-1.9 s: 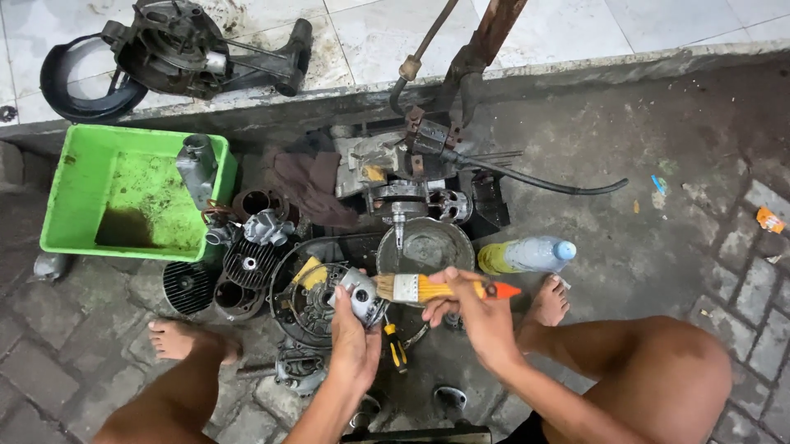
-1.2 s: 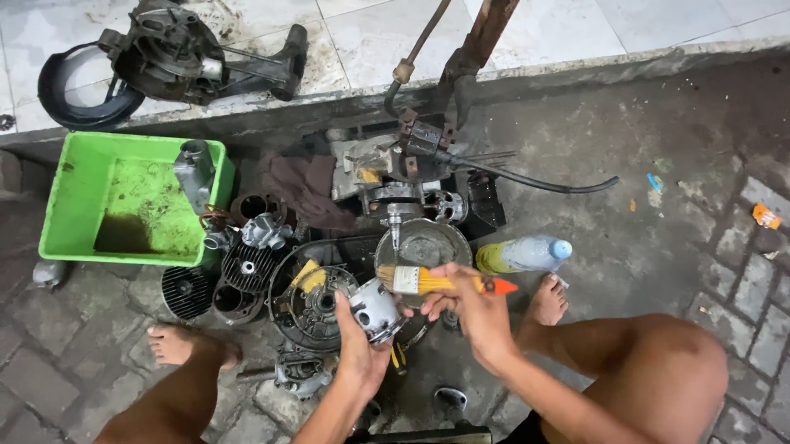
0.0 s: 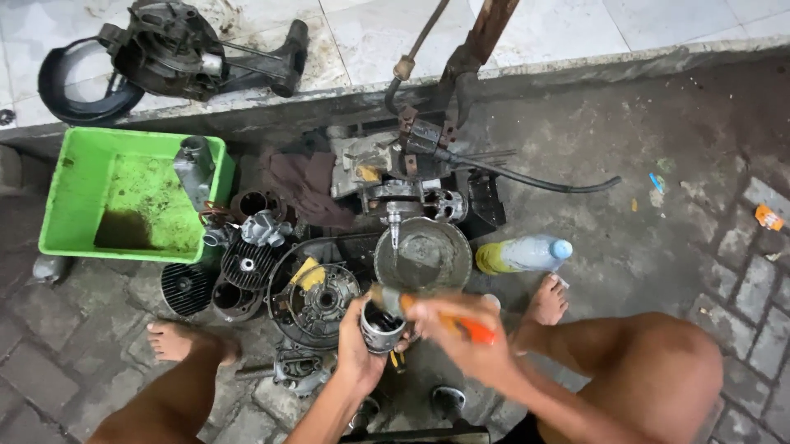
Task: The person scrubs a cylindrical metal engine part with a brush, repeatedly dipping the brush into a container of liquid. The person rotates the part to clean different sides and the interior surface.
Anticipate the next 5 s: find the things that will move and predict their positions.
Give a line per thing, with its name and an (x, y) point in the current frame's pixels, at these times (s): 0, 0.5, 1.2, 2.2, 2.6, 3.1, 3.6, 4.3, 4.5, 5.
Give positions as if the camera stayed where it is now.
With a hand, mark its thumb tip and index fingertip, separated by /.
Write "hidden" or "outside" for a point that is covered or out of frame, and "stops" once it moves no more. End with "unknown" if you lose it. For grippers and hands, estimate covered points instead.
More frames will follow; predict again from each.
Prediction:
silver metal piston: (383, 326) (377, 321) (372, 317) (375, 317) (374, 330) (373, 338) (375, 331) (374, 327) (375, 326) (381, 319)
paintbrush with yellow and orange handle: (432, 317) (436, 314) (433, 318) (444, 323) (431, 348) (423, 341) (430, 335) (435, 335) (433, 352) (439, 337)
left hand: (370, 298)/(394, 303) (362, 302)/(359, 304) (356, 298)/(353, 304) (354, 290)/(352, 308) (358, 296)/(378, 298) (365, 291)/(381, 306) (363, 288)/(378, 302) (342, 300)/(367, 305) (348, 302)/(373, 300) (360, 294)/(376, 292)
right hand: (425, 319)/(415, 306) (420, 309)/(412, 308) (423, 319)/(412, 310) (429, 323)/(415, 310) (413, 351)/(407, 353) (415, 340)/(401, 341) (419, 332)/(404, 332) (417, 331)/(407, 320) (412, 347)/(402, 334) (423, 340)/(410, 325)

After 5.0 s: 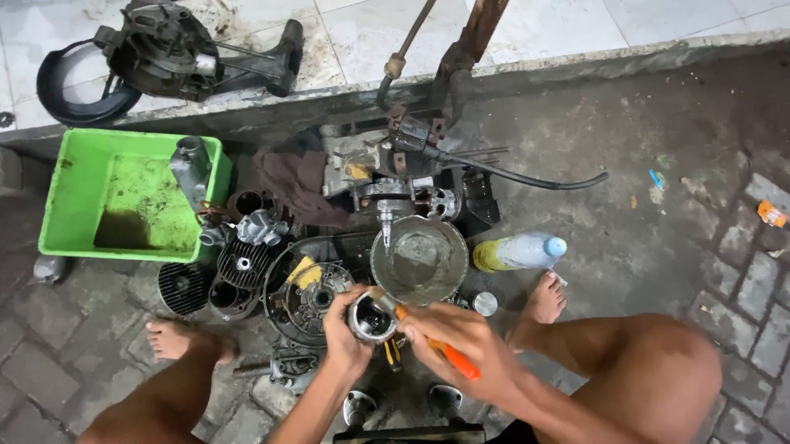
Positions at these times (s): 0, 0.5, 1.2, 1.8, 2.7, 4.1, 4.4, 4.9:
silver metal piston: (373, 317) (378, 320) (378, 323) (372, 311) (379, 309) (387, 301) stops
paintbrush with yellow and orange handle: (425, 334) (428, 334) (420, 336) (439, 293) (462, 278) (459, 269) (475, 282) (466, 293)
left hand: (352, 292)/(369, 290) (367, 293)/(390, 306) (368, 294)/(395, 324) (359, 290)/(376, 290) (400, 332)/(370, 292) (395, 312)/(372, 285) (398, 293)/(399, 271) (348, 279)/(409, 278)
right hand: (410, 337)/(396, 322) (408, 332)/(396, 315) (403, 331)/(396, 334) (439, 288)/(422, 288) (469, 272)/(452, 272) (465, 265)/(454, 264) (493, 269)/(484, 273) (460, 292)/(451, 277)

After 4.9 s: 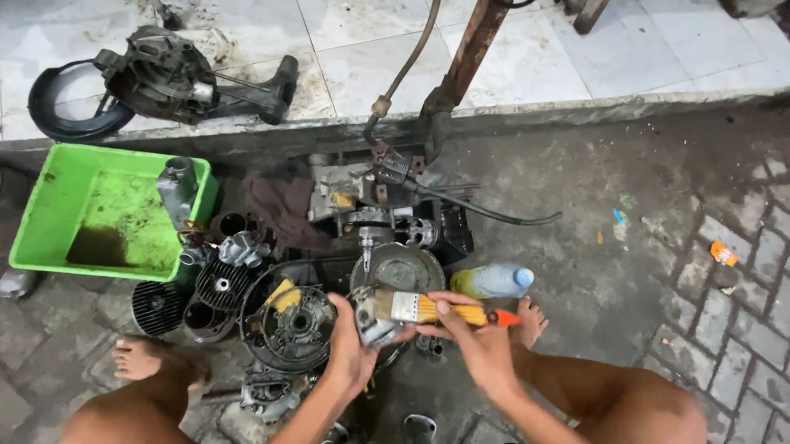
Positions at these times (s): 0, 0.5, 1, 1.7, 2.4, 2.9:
silver metal piston: (374, 318) (380, 321) (383, 331) (372, 340) (372, 331) (378, 336)
paintbrush with yellow and orange handle: (444, 311) (442, 312) (440, 313) (426, 317) (417, 332) (419, 329)
left hand: (332, 295)/(391, 296) (355, 298)/(362, 274) (364, 312)/(366, 292) (348, 316)/(374, 303) (347, 311)/(372, 303) (354, 313)/(366, 293)
right hand: (439, 309)/(430, 295) (440, 308)/(428, 297) (436, 308)/(425, 301) (421, 308)/(410, 307) (412, 328)/(401, 326) (411, 321)/(401, 322)

